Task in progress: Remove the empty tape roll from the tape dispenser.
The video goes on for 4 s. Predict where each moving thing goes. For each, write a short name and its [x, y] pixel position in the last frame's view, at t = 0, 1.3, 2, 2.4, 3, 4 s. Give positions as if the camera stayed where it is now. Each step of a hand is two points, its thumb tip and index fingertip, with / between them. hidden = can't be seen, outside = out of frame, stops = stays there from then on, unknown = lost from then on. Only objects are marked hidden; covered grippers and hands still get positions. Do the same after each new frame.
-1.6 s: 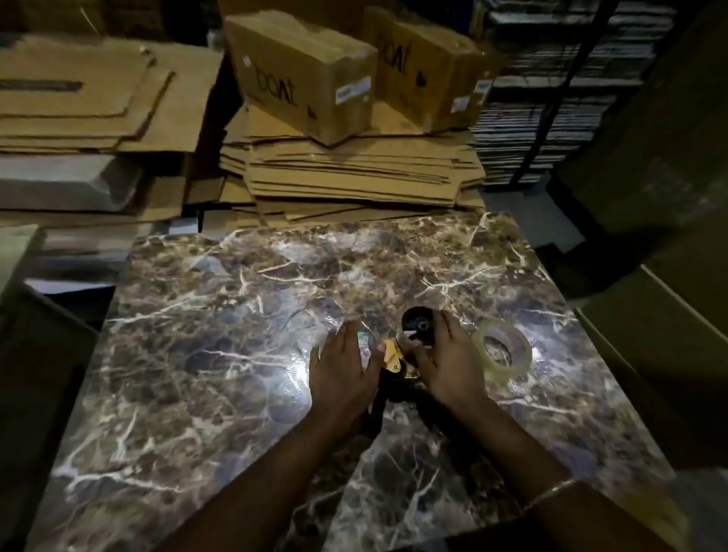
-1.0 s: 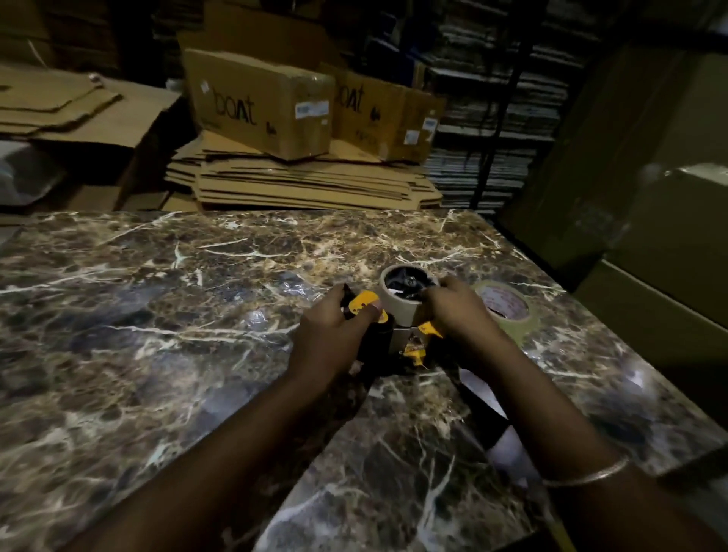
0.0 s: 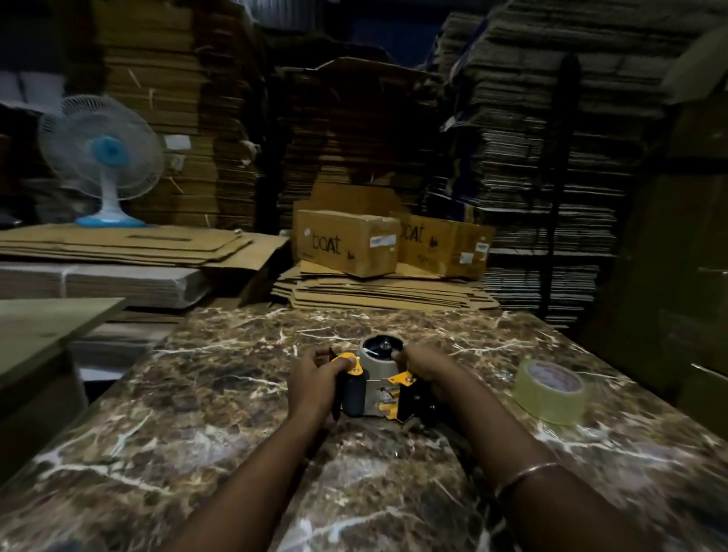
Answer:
yellow and black tape dispenser: [383, 393] [366, 395] [364, 396] [364, 400] [371, 429] [369, 433]
empty whitish tape roll: [382, 354] [360, 338] [357, 338] [355, 341] [351, 376] [354, 370]
left hand: [352, 359]/[340, 355] [338, 337]/[341, 331] [350, 336]/[338, 328] [348, 338]/[333, 338] [342, 376]/[331, 376] [330, 404]/[343, 370]
right hand: [395, 357]/[398, 366] [369, 330]/[378, 315] [359, 336]/[372, 326] [360, 337]/[369, 346] [358, 373]/[378, 376] [342, 388]/[358, 340]

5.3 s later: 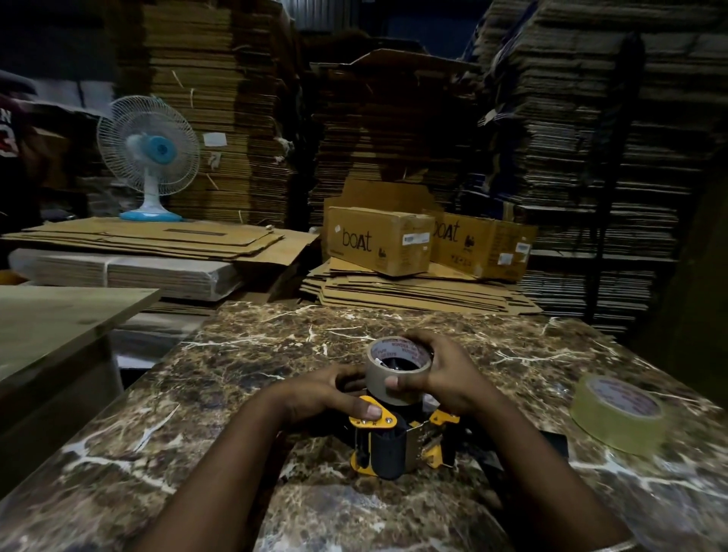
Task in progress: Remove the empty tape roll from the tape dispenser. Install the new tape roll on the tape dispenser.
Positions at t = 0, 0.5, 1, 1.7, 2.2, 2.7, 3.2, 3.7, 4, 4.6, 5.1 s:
yellow and black tape dispenser: [407, 438] [410, 434] [418, 428] [436, 427] [409, 429] stops
empty whitish tape roll: [398, 369] [407, 345] [424, 352] [444, 350] [469, 357] [478, 362] [502, 369] stops
full yellowish clear tape roll: [619, 413] [619, 413] [619, 413] [619, 413] [619, 413] [619, 413] [619, 413] [588, 392] [568, 366] [449, 325] [448, 330]
left hand: [373, 417]/[389, 381] [382, 424]/[399, 385] [393, 400]/[374, 360] [404, 387]/[384, 397] [379, 389]/[383, 368] [377, 353]/[378, 352] [469, 350]/[461, 338] [440, 346]/[442, 343] [439, 342]/[443, 345] [429, 313]/[424, 312] [425, 325]/[435, 335]
right hand: [382, 388]/[400, 336] [395, 352]/[426, 317] [419, 340]/[447, 334] [448, 347]/[467, 357] [447, 370]/[479, 349] [467, 371]/[494, 339] [550, 389]/[558, 381] [582, 406]/[603, 406] [574, 372]/[589, 356] [494, 315]/[478, 313] [496, 322]/[466, 318]

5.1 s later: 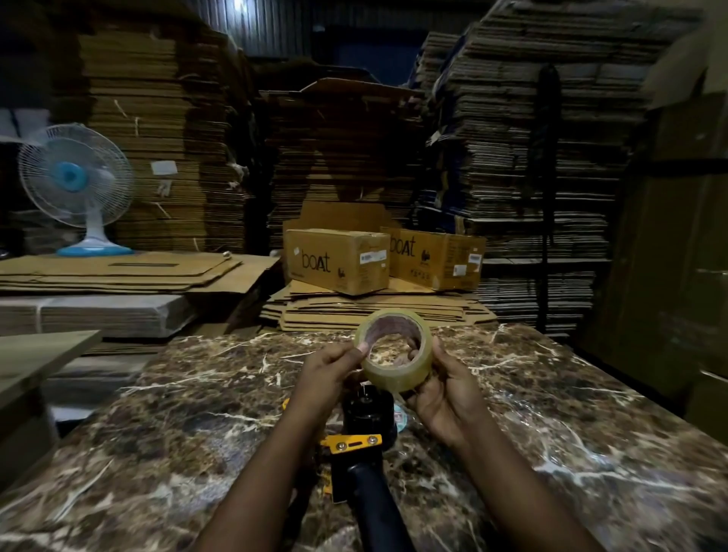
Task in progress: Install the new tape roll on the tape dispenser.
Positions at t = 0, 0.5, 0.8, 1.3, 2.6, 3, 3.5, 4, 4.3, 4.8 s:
full yellowish clear tape roll: [394, 349] [392, 351] [404, 360] [408, 368] [410, 381] [398, 369] [387, 363] [391, 371] [389, 376] [376, 376]
left hand: [365, 348]/[376, 357] [353, 341]/[358, 357] [353, 332]/[372, 362] [344, 318]/[365, 309] [374, 372]/[368, 352] [358, 356]/[359, 352] [350, 361]/[352, 338] [364, 377]/[358, 344] [343, 367]/[339, 366] [317, 358]/[310, 366]
right hand: [432, 339]/[404, 337] [407, 367]/[419, 307] [407, 372]/[417, 326] [439, 330]/[422, 336] [432, 338]/[418, 350] [426, 350]/[410, 347] [375, 380]/[403, 360] [382, 383]/[406, 364] [379, 386]/[404, 366] [368, 385]/[393, 368]

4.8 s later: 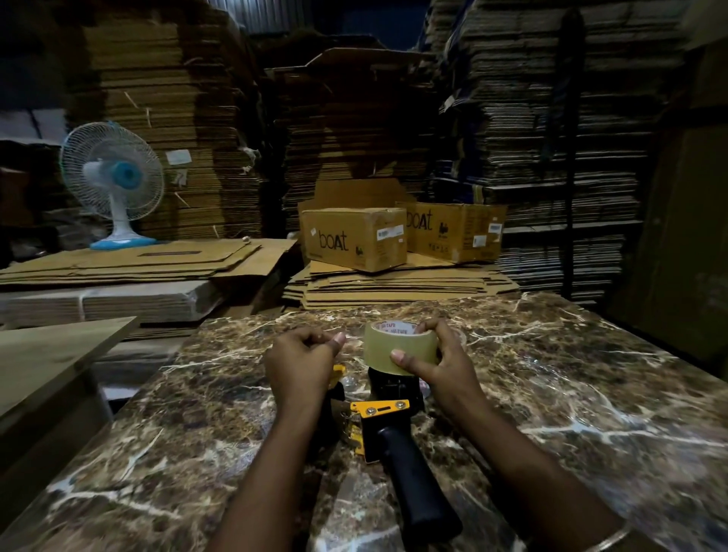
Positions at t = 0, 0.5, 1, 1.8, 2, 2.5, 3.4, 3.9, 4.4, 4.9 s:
yellow and black tape dispenser: [383, 421] [383, 421] [383, 421] [383, 421] [383, 421] [383, 421] [381, 427] [379, 428] [377, 430] [386, 406]
full yellowish clear tape roll: [400, 346] [394, 357] [392, 359] [394, 359] [392, 360] [391, 361] [388, 368] [392, 370] [387, 367] [385, 337]
left hand: [342, 331]/[336, 338] [338, 349]/[335, 348] [334, 358]/[333, 344] [373, 329]/[363, 347] [368, 341]/[362, 355] [356, 348]/[358, 353] [410, 367]/[402, 324] [415, 377]/[418, 333] [406, 376]/[409, 337] [383, 347]/[386, 299]
right hand: [393, 354]/[416, 337] [385, 371]/[411, 350] [382, 384]/[407, 351] [383, 387]/[412, 327] [383, 389]/[409, 327] [388, 389]/[407, 327] [398, 416]/[404, 355] [402, 416]/[400, 383] [399, 419]/[396, 375] [411, 341]/[402, 321]

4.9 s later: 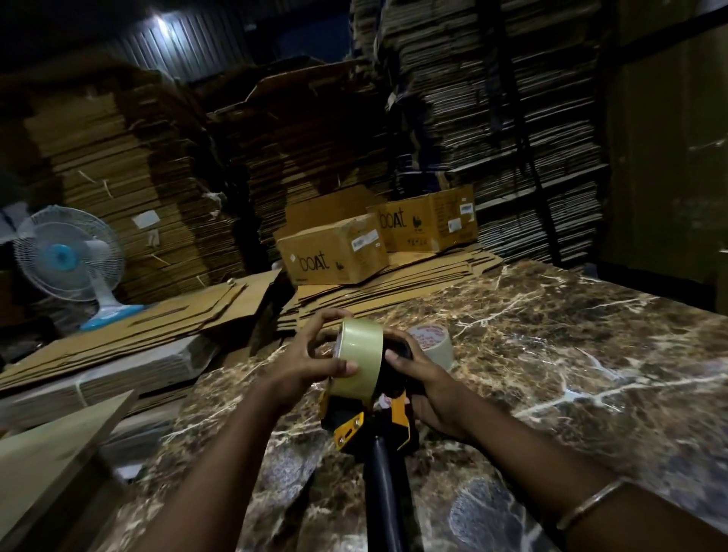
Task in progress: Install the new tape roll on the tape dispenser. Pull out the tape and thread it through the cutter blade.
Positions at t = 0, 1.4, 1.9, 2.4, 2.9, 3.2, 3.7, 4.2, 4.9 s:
yellow and black tape dispenser: [373, 427] [368, 425] [371, 429] [376, 426] [380, 429] [371, 425] [387, 426] [391, 426] [390, 451]
full yellowish clear tape roll: [357, 359] [357, 358] [361, 361] [382, 359] [397, 364] [391, 367] [410, 381] [410, 383] [421, 378]
left hand: [355, 370]/[352, 319] [353, 376]/[355, 314] [356, 380]/[370, 321] [381, 375]/[391, 314] [406, 378]/[410, 321] [404, 371]/[406, 320] [428, 386]/[418, 329] [331, 380]/[338, 371] [334, 395]/[344, 384]
right hand: [385, 354]/[376, 335] [396, 323]/[371, 336] [405, 330]/[386, 318] [427, 326]/[415, 308] [436, 331]/[409, 324] [443, 334]/[389, 347] [430, 347]/[420, 360] [428, 346]/[430, 348] [341, 416]/[341, 403]

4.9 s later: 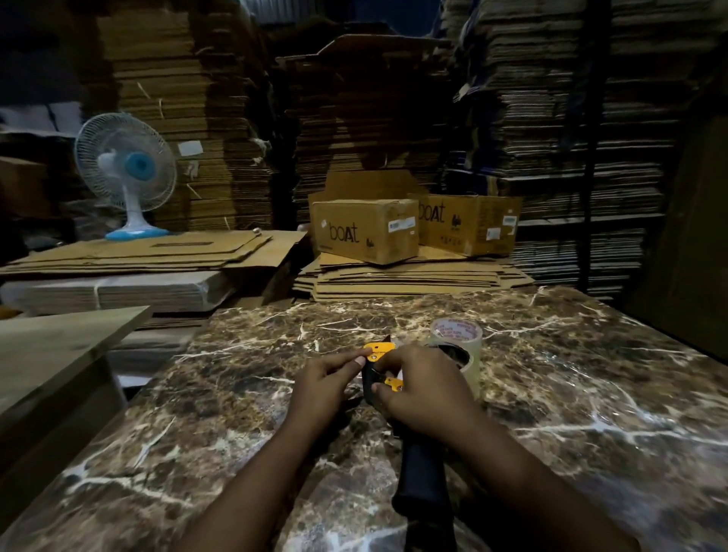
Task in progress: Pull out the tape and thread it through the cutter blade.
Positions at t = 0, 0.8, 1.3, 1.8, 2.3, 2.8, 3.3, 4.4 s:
yellow and black tape dispenser: [412, 427] [413, 404] [413, 402] [412, 402] [412, 402] [416, 405] [416, 406] [411, 411]
full yellowish clear tape roll: [458, 365] [439, 370] [440, 367] [443, 369] [443, 369] [442, 368] [440, 369] [417, 369]
left hand: [361, 360]/[373, 351] [377, 365]/[383, 344] [383, 375]/[395, 341] [403, 384]/[416, 341] [400, 385]/[419, 345] [396, 376]/[403, 367] [399, 377]/[402, 372] [364, 399]/[369, 386]
right hand: [369, 380]/[369, 369] [424, 350]/[431, 343] [422, 372]/[434, 327] [435, 378]/[428, 329] [436, 378]/[427, 329] [432, 376]/[427, 330] [429, 376]/[428, 330] [390, 413]/[382, 366]

